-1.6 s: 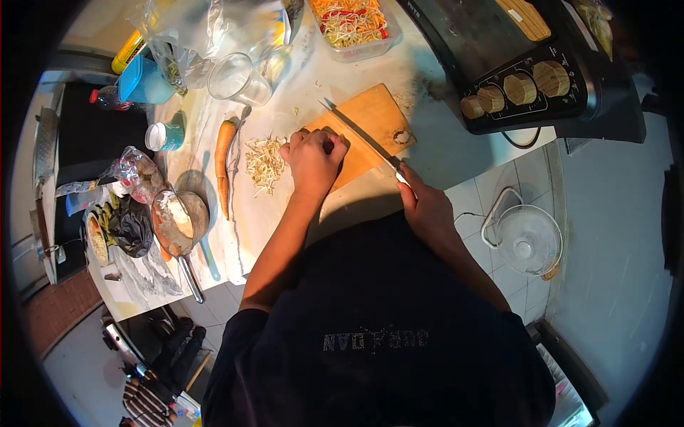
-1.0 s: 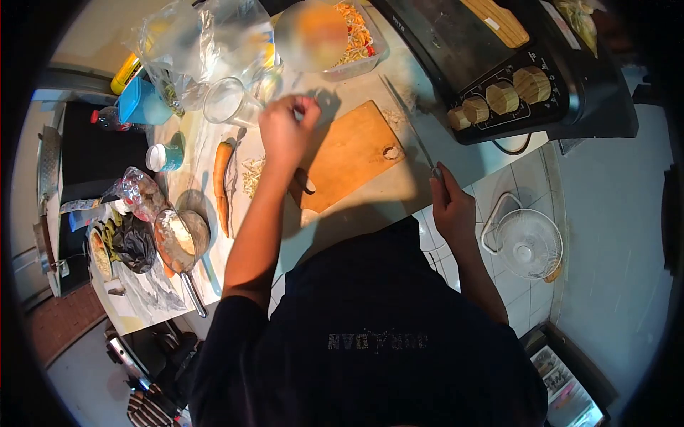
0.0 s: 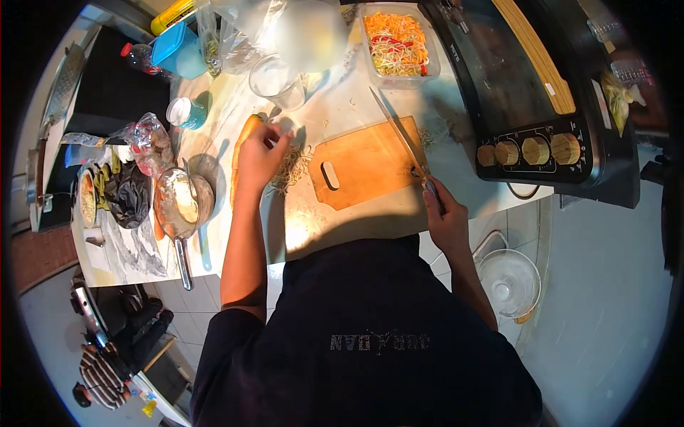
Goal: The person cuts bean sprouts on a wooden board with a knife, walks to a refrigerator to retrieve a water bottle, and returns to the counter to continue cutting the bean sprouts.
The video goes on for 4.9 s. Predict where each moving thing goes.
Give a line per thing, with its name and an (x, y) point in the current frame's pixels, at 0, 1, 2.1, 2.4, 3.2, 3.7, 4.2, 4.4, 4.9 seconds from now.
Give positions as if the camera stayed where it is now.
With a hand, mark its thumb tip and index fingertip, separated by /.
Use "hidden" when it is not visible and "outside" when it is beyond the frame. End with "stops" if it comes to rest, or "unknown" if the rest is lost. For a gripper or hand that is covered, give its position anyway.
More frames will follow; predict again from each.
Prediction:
long kitchen knife: (408, 148) (400, 145) (416, 155) (419, 162) (418, 153) (405, 161) (394, 167) stops
pale bean sprout: hidden (277, 139) (369, 148) (376, 157) (364, 157) (360, 152) stops
left hand: (291, 131)/(279, 127) (276, 142)/(270, 134) (363, 151)/(365, 145) (375, 158)/(370, 150) (360, 159)/(357, 151) (354, 155)/(353, 150) stops
right hand: (426, 190)/(429, 177) (421, 189)/(424, 173) (432, 200)/(435, 186) (434, 204)/(437, 191) (434, 195)/(440, 181) (420, 196)/(423, 181) (415, 200)/(416, 186) stops

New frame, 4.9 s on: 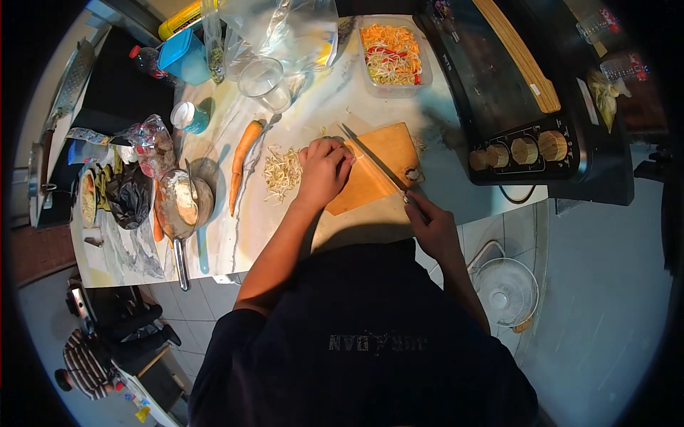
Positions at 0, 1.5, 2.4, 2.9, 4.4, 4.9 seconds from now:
long kitchen knife: (387, 173) (390, 177) (437, 178) (402, 167) (390, 164) (389, 165)
pale bean sprout: (356, 158) (355, 157) (376, 65) hidden hidden hidden
left hand: (351, 160)/(348, 154) (348, 158)/(347, 153) (376, 66)/(370, 63) (278, 135)/(276, 126) (262, 145)/(263, 149) (257, 149)/(258, 144)
right hand: (408, 204)/(409, 191) (409, 206)/(409, 192) (444, 215)/(449, 202) (420, 203)/(423, 186) (410, 199)/(413, 183) (409, 201)/(412, 185)

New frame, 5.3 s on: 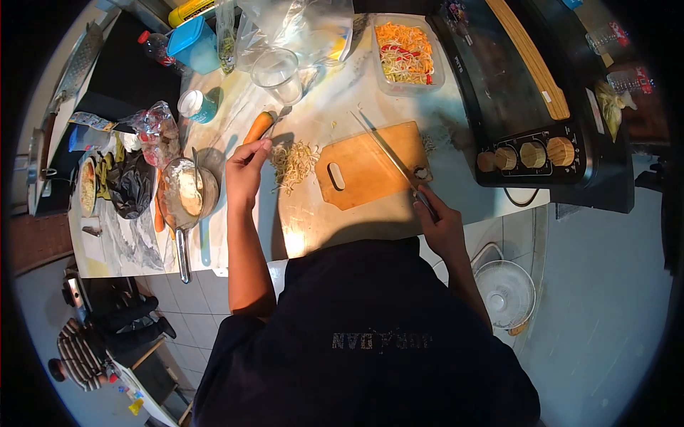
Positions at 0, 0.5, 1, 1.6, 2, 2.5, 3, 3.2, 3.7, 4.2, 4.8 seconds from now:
long kitchen knife: (399, 164) (401, 168) (421, 170) (404, 175) (405, 175) (403, 175) (440, 178) (447, 177) (415, 168) (399, 162) (399, 161)
pale bean sprout: (269, 145) (269, 141) (382, 153) (368, 155) (368, 155) (367, 154) (379, 98) (400, 66) hidden hidden hidden
left hand: (266, 142)/(267, 137) (266, 136)/(272, 137) (382, 155)/(382, 140) (367, 156)/(365, 150) (368, 155)/(366, 149) (367, 153)/(365, 148) (378, 98)/(372, 96) (397, 67)/(392, 63) (305, 129)/(300, 121) (292, 153)/(291, 142) (286, 154)/(283, 142)
right hand: (417, 202)/(420, 186) (419, 205)/(422, 190) (435, 208)/(440, 194) (420, 211)/(422, 199) (423, 209)/(425, 198) (420, 209)/(423, 195) (448, 212)/(454, 200) (453, 212)/(458, 202) (428, 202)/(433, 188) (416, 199)/(425, 182) (414, 198)/(424, 181)

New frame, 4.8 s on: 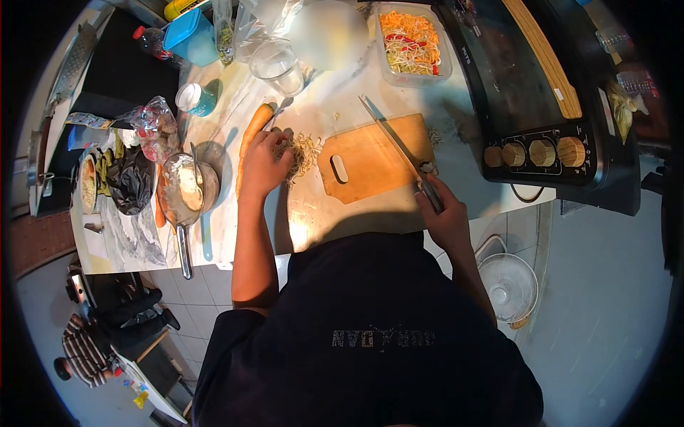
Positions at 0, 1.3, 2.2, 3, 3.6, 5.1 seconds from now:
long kitchen knife: (404, 155) (420, 165) (400, 174) (424, 174) (445, 174) (409, 161)
pale bean sprout: (291, 144) (363, 159) (364, 152) (366, 132) (392, 63) hidden
left hand: (288, 147)/(284, 135) (360, 158)/(365, 152) (356, 157)/(359, 152) (356, 141)/(361, 136) (387, 65)/(386, 51) (278, 148)/(276, 151)
right hand: (419, 193)/(429, 175) (431, 203)/(440, 187) (424, 203)/(424, 191) (443, 208)/(445, 199) (456, 212)/(458, 202) (430, 193)/(431, 181)

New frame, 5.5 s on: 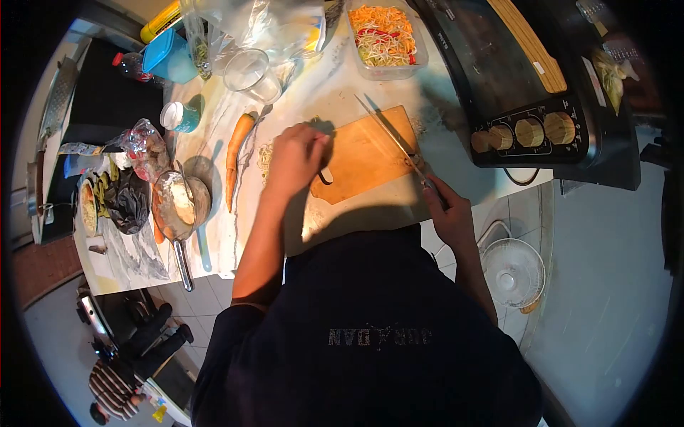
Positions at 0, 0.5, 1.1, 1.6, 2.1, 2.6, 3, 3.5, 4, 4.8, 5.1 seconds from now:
long kitchen knife: (405, 154) (407, 156) (397, 154) (389, 163) (384, 166) (382, 166) (389, 168) (427, 156) (424, 156) (390, 153) (390, 153)
pale bean sprout: (326, 138) (348, 147) (342, 146) (348, 142) (351, 145) (349, 145) (347, 145) (355, 96) hidden hidden hidden
left hand: (324, 137)/(316, 135) (348, 156)/(340, 138) (343, 147)/(337, 145) (345, 147)/(341, 144) (349, 151)/(345, 148) (349, 149)/(345, 149) (347, 151)/(342, 148) (354, 93)/(347, 92) (322, 87)/(315, 84) (260, 155)/(253, 149) (261, 151)/(255, 152)
right hand: (426, 189)/(428, 176) (430, 193)/(432, 180) (424, 194)/(426, 180) (413, 196)/(414, 182) (407, 198)/(409, 186) (406, 197)/(407, 182) (412, 201)/(413, 188) (444, 194)/(447, 183) (440, 193)/(442, 180) (415, 189)/(416, 174) (414, 189)/(416, 174)

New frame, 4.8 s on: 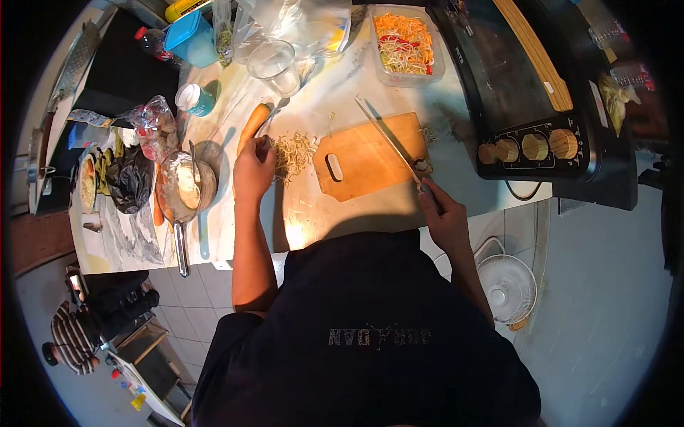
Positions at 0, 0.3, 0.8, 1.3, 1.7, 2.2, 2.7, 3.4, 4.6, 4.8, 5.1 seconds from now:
pale bean sprout: hidden hidden hidden hidden (266, 134) (270, 142) (265, 136) (280, 146) (266, 148) stops
left hand: (273, 146)/(266, 140) (274, 142)/(267, 142) (267, 147)/(263, 150) (280, 138)/(273, 135) (266, 133)/(264, 133) (267, 136)/(271, 139) (262, 132)/(264, 133) (272, 135)/(270, 132) (263, 147)/(259, 139) stops

